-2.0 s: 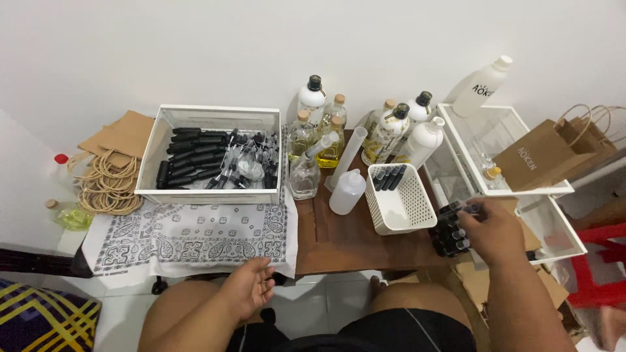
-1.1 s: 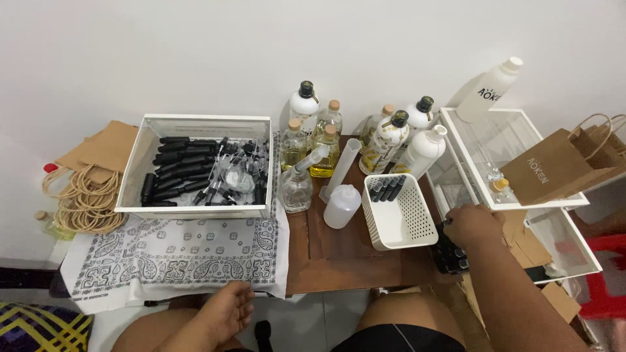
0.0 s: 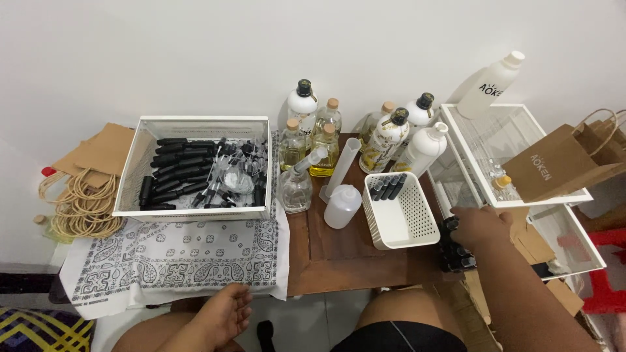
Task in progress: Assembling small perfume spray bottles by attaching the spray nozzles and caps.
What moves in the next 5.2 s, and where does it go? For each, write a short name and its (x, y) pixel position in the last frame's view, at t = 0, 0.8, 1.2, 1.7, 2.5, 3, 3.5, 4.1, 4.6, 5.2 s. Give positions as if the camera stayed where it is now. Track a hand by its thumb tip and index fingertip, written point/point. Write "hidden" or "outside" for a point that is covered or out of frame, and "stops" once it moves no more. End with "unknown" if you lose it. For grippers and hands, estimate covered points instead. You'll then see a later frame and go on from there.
right hand: (460, 235)/(452, 211) (456, 240)/(456, 207) (461, 240)/(458, 209) (455, 235)/(457, 219) (462, 242)/(456, 214) (455, 237)/(455, 218) (465, 241)/(455, 215) (462, 242)/(454, 220) (460, 230)/(456, 225) (459, 230)/(459, 232)

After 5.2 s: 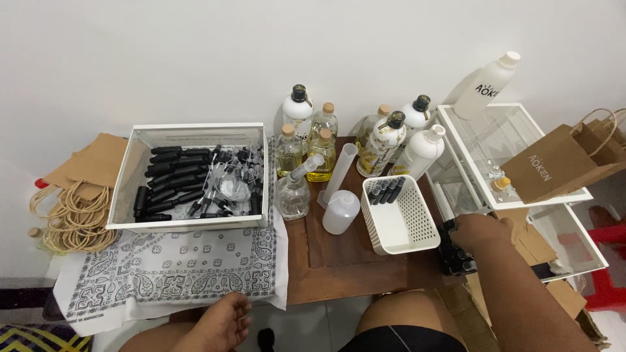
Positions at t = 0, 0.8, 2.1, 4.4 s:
left hand: (245, 299)/(247, 302) (245, 297)/(246, 301) (248, 293)/(248, 296) (212, 280)/(214, 276)
right hand: (459, 233)/(459, 235) (454, 228)/(461, 237) (373, 278)/(388, 243) (382, 269)/(387, 247)

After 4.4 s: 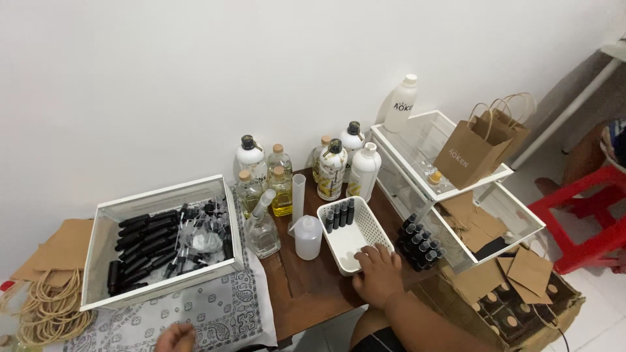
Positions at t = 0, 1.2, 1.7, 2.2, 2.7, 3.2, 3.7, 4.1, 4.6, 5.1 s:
small black spray bottle with clear cap: (330, 220) (330, 220) (323, 214) (328, 217) (337, 240) (226, 327) (154, 315) stops
left hand: (194, 333)/(196, 329) (197, 259)/(196, 257) (193, 256)/(184, 252) (196, 258)/(188, 252) (247, 281)/(258, 275) (247, 328)/(252, 317) (172, 308)/(189, 295) (179, 306)/(195, 293) stops
right hand: (356, 278)/(356, 256) (354, 268)/(358, 262) (327, 227)/(329, 208) (344, 224)/(347, 220) (358, 219)/(358, 222) (239, 309)/(237, 300) (211, 242)/(210, 241) (205, 246)/(217, 228) (208, 242)/(212, 244) (209, 243)/(216, 245)

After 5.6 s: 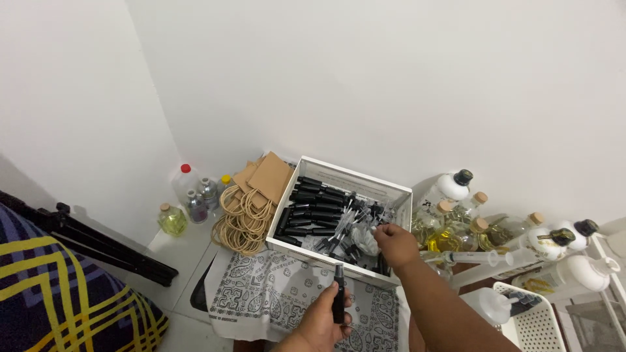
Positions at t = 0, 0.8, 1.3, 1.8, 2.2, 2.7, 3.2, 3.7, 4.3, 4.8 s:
small black spray bottle with clear cap: (338, 295) outside outside outside outside outside outside outside outside outside
small white-backed label sticker: (374, 230) outside outside outside outside outside outside outside hidden hidden
left hand: (334, 283)/(347, 293) outside outside outside outside outside outside outside outside outside
right hand: (376, 229)/(375, 237) outside outside outside outside outside outside outside outside outside

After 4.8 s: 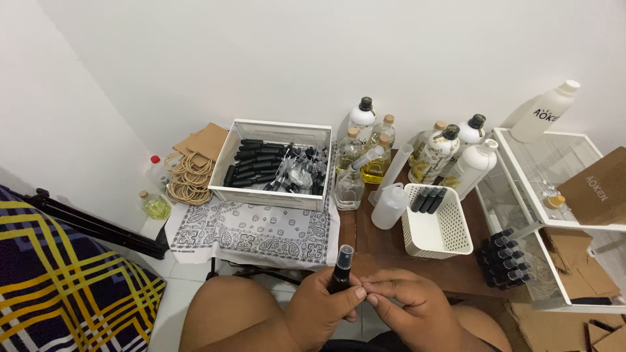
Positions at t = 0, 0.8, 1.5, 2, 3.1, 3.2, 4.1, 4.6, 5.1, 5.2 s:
left hand: (363, 289)/(360, 288) (364, 289)/(360, 292) (363, 292)/(358, 291) (360, 289)/(358, 292) (361, 284)/(358, 287) (364, 288)/(361, 293) (365, 293)/(359, 301) (360, 288)/(355, 287) (361, 287)/(356, 285) (358, 285)/(355, 282)
right hand: (370, 298)/(361, 287) (371, 296)/(363, 289) (367, 297)/(360, 288) (364, 299)/(360, 289) (371, 289)/(367, 290) (371, 289)/(368, 292) (369, 298)/(369, 302) (368, 288)/(365, 284) (364, 288)/(360, 280) (366, 288)/(365, 274)

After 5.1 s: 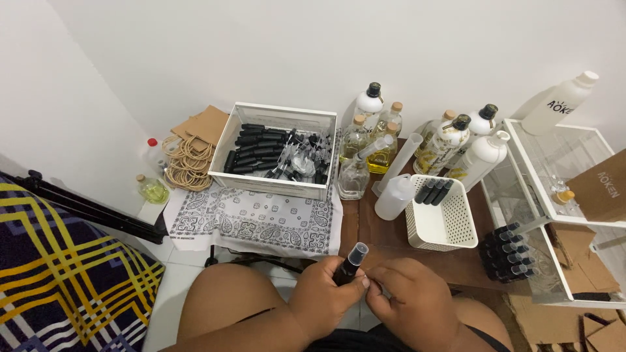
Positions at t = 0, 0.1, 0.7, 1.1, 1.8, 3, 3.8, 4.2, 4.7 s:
small black spray bottle with clear cap: (348, 269) (346, 266) (339, 264) (335, 260) (333, 260) (334, 261) (331, 262) (340, 266) (337, 266)
small white-backed label sticker: (367, 278) (365, 274) (364, 269) (361, 265) (360, 263) (360, 270) (353, 281) (372, 252) (380, 247)
left hand: (367, 279)/(361, 277) (364, 277)/(361, 274) (364, 274)/(358, 274) (361, 268)/(354, 269) (358, 267)/(352, 265) (357, 268)/(355, 270) (348, 273)/(344, 265) (361, 281)/(358, 279) (362, 279)/(352, 272)
right hand: (371, 281)/(366, 273) (372, 281)/(372, 267) (369, 281)/(367, 266) (366, 275)/(365, 267) (364, 271)/(364, 261) (360, 275)/(365, 281) (363, 284)/(369, 284) (360, 290)/(378, 259) (363, 288)/(384, 255)

